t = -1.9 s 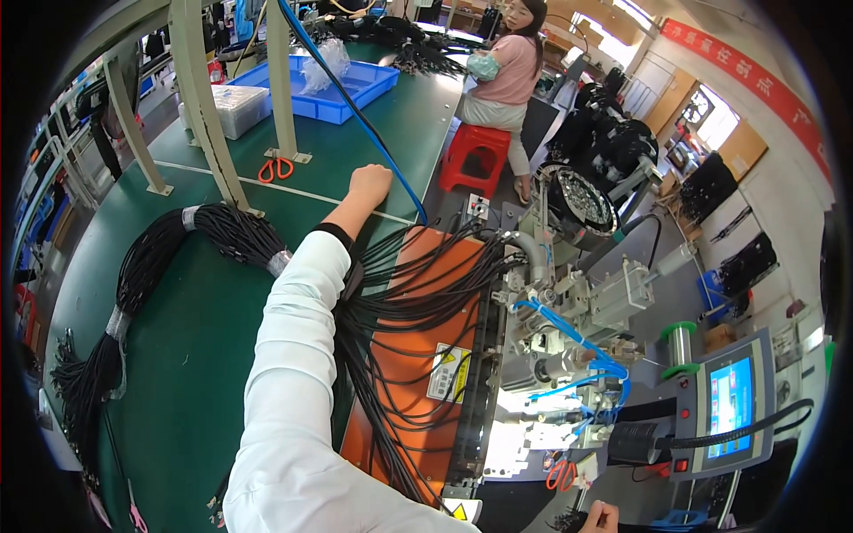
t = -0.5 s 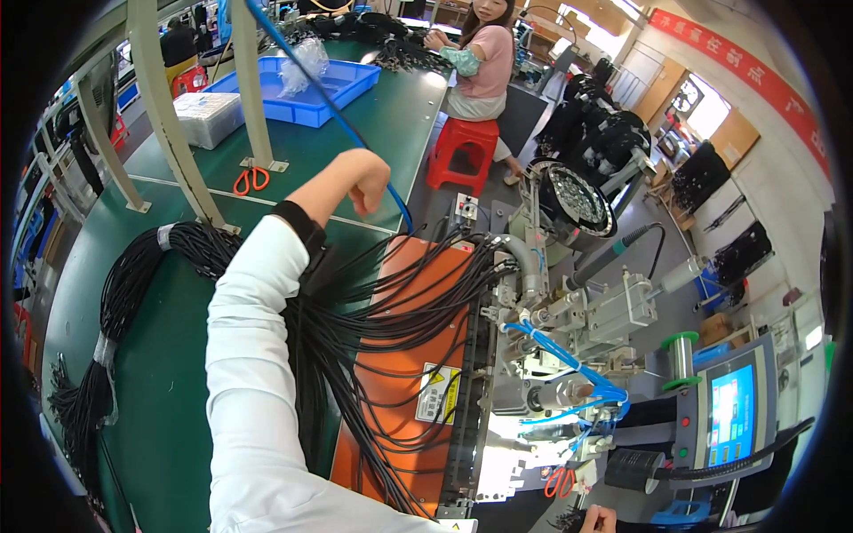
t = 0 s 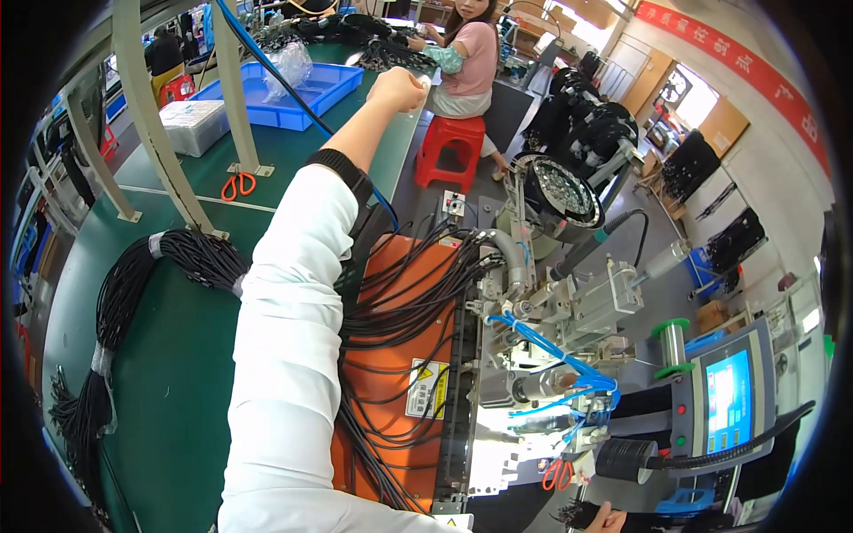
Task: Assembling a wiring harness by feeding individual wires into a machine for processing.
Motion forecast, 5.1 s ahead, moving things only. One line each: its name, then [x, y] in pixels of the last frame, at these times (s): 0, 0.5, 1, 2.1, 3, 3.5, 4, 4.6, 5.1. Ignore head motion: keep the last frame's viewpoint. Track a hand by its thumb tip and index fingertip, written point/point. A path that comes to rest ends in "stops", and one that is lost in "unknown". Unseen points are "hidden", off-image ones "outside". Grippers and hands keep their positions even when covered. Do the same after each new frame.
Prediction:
yellow rubber band: hidden hidden hidden hidden hidden hidden [264, 306] [336, 364] [440, 428]
left hand: [422, 96]/[419, 97] [423, 86]/[421, 87] [415, 94]/[413, 94] [403, 124]/[401, 123] [383, 117]/[365, 119] [283, 248]/[280, 228] [238, 290]/[236, 260] [242, 297]/[242, 295] [436, 440]/[444, 430]
right hand: [607, 502]/[604, 525] [609, 501]/[603, 523] [610, 501]/[604, 522] [600, 493]/[597, 517] [599, 526]/outside outside outside outside outside

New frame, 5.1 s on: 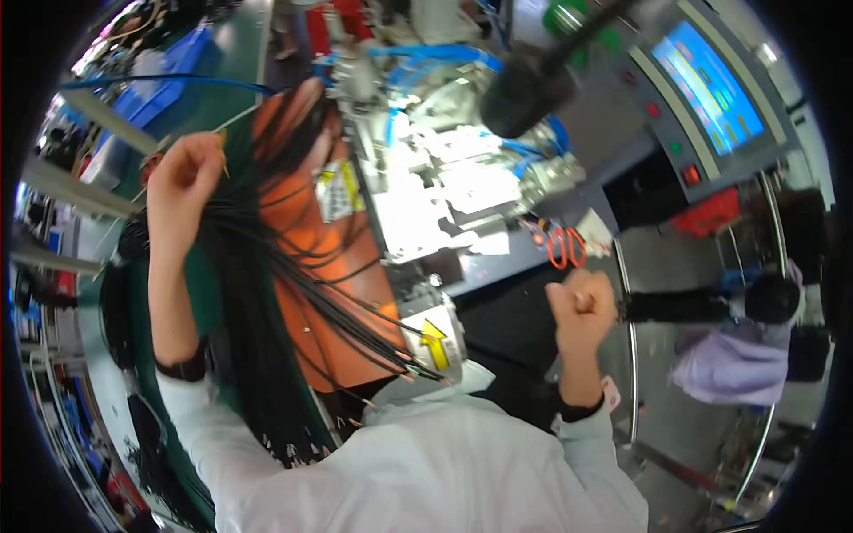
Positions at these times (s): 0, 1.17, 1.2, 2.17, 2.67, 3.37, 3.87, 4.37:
bunch of black cables with stripped ends: [333, 313] [326, 285] [327, 284] [344, 346] [338, 302] [343, 311] [348, 312] [353, 314]
black cable with colored wire tips: hidden hidden hidden [433, 271] [426, 279] [409, 286] [414, 291] [408, 283]
left hand: [217, 164]/[218, 150] [393, 317]/[402, 308] [396, 315]/[404, 307] [431, 286]/[438, 269] [416, 288]/[415, 277] [391, 294]/[394, 289] [392, 301]/[394, 299] [392, 302]/[404, 286]
right hand: [547, 291]/[573, 301] [559, 258]/[574, 249] [556, 258]/[572, 248] [455, 287]/[459, 276] [422, 284]/[436, 261] [416, 284]/[422, 281] [422, 288]/[430, 283] [421, 278]/[426, 278]

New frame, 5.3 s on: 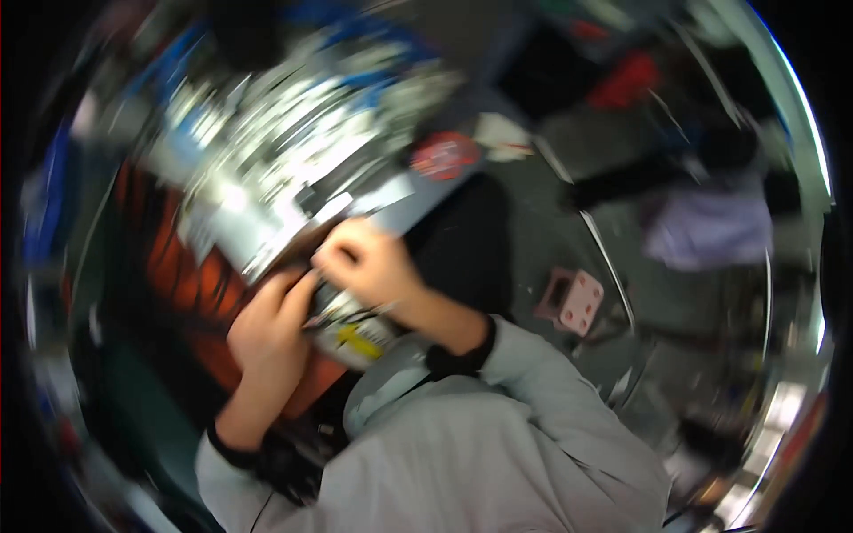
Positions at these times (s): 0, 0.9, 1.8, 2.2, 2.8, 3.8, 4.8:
bunch of black cables with stripped ends: [287, 326] hidden [590, 317] [574, 305] [324, 257] [210, 274] [244, 279]
black cable with colored wire tips: hidden hidden hidden hidden hidden [303, 233] [334, 238]
left hand: [298, 316]/[307, 280] [570, 384]/[564, 370] [590, 316]/[598, 300] [576, 290]/[582, 272] [427, 267]/[457, 224] [294, 251]/[286, 228] [315, 260]/[314, 245]
right hand: [320, 260]/[328, 257] [690, 348]/[687, 345] [666, 280]/[670, 269] [643, 409]/[655, 408] [672, 220]/[682, 200] [314, 236]/[317, 211] [337, 243]/[349, 229]

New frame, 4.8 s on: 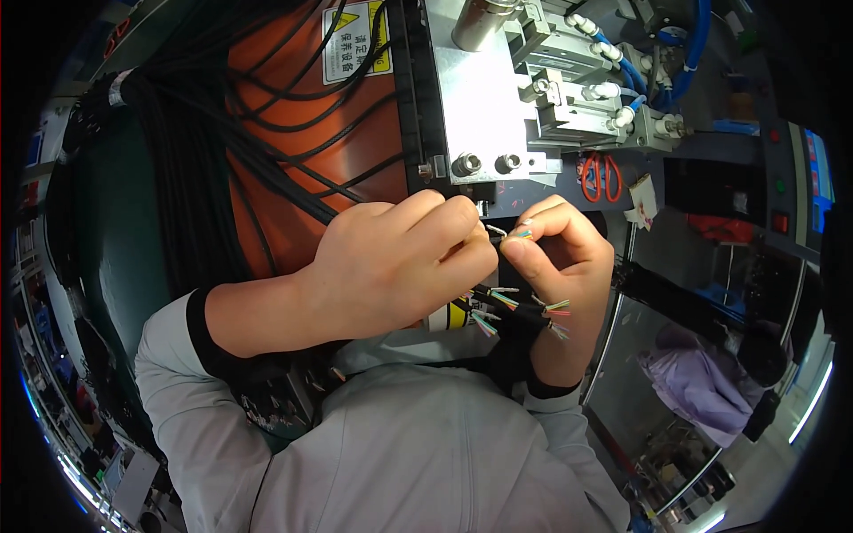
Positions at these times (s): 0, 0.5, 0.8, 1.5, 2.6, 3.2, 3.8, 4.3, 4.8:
black cable with colored wire tips: [494, 239] [486, 237] [471, 219] [480, 204] hidden hidden hidden hidden hidden
black cable with colored wire tips: hidden hidden hidden hidden [537, 271] [506, 233] [484, 223] [474, 206] [480, 204]
left hand: [452, 249]/[470, 234] [444, 249]/[469, 230] [437, 248]/[467, 227] [443, 238]/[445, 231] [481, 286]/[507, 255] [474, 251]/[479, 240] [442, 254]/[484, 231] [434, 242]/[465, 209] [444, 239]/[474, 211]
right hand: [489, 243]/[517, 237] [494, 239]/[504, 234] [491, 215]/[497, 213] [492, 205]/[497, 207] [527, 293]/[571, 271] [515, 224]/[540, 232] [506, 219]/[513, 221] [491, 203]/[498, 208] [499, 201]/[506, 204]

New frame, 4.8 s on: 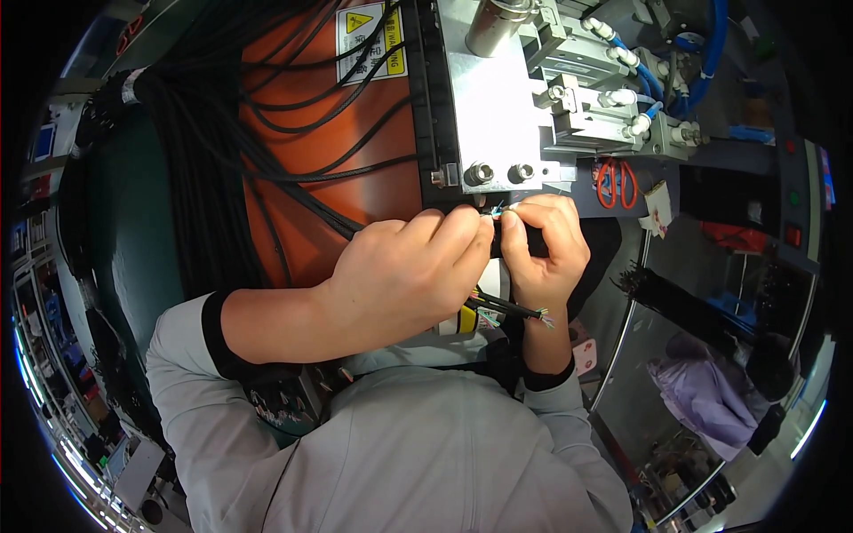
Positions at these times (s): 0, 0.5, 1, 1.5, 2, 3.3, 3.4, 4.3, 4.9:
bunch of black cables with stripped ends: [349, 229] [368, 220] [353, 225] [332, 215] [341, 226] [343, 236] [348, 238] [349, 229] [312, 222]
black cable with colored wire tips: hidden hidden hidden [563, 279] [539, 268] [524, 257] [518, 242] [500, 212] hidden
left hand: [453, 248]/[484, 221] [471, 243]/[500, 219] [440, 250]/[456, 229] [491, 284]/[522, 248] [497, 279]/[506, 258] [465, 268]/[507, 249] [462, 270]/[507, 249] [459, 245]/[489, 218] [428, 254]/[432, 236]
right hand: [510, 210]/[516, 214] [520, 213]/[522, 217] [524, 212]/[534, 202] [563, 279]/[581, 260] [534, 271]/[563, 256] [532, 259]/[544, 258] [527, 246]/[534, 244] [510, 210]/[511, 212] [544, 289]/[564, 276]

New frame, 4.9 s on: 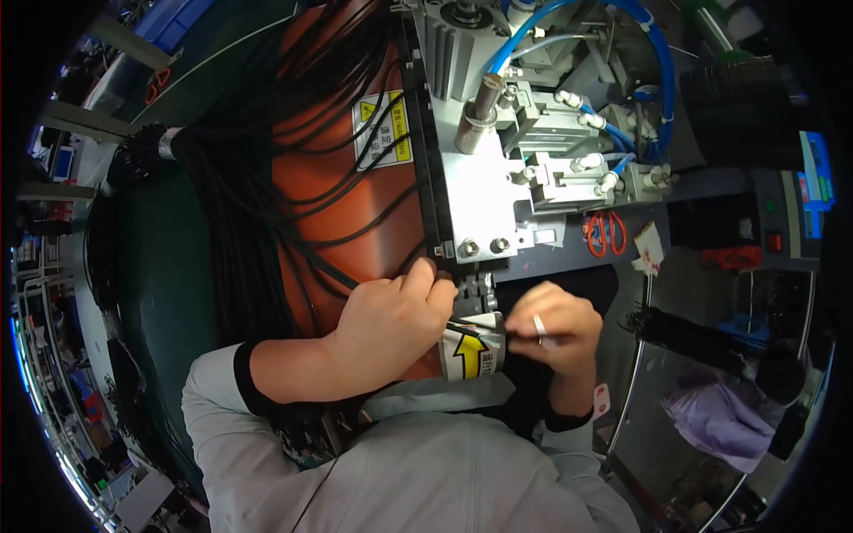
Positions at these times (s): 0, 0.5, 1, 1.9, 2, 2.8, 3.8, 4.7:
bunch of black cables with stripped ends: [349, 282] [366, 273] [378, 280] [377, 287] [376, 287] [380, 277] [372, 305] [368, 278]
black cable with colored wire tips: [486, 329] [502, 299] [500, 297] [482, 282] [481, 280] [485, 271] hidden hidden
black cable with colored wire tips: hidden hidden hidden hidden hidden hidden [483, 340] [487, 303]
left hand: [430, 304]/[432, 291] [479, 314]/[482, 292] [477, 314]/[480, 301] [447, 312]/[480, 289] [446, 310]/[479, 287] [457, 293]/[458, 286] [433, 350]/[462, 324] [463, 308]/[462, 300]
right hand: [511, 322]/[523, 311] [495, 306]/[514, 291] [495, 302]/[513, 296] [494, 284]/[496, 282] [494, 279]/[496, 277] [493, 269]/[498, 270] [475, 339]/[495, 340] [483, 299]/[504, 286]

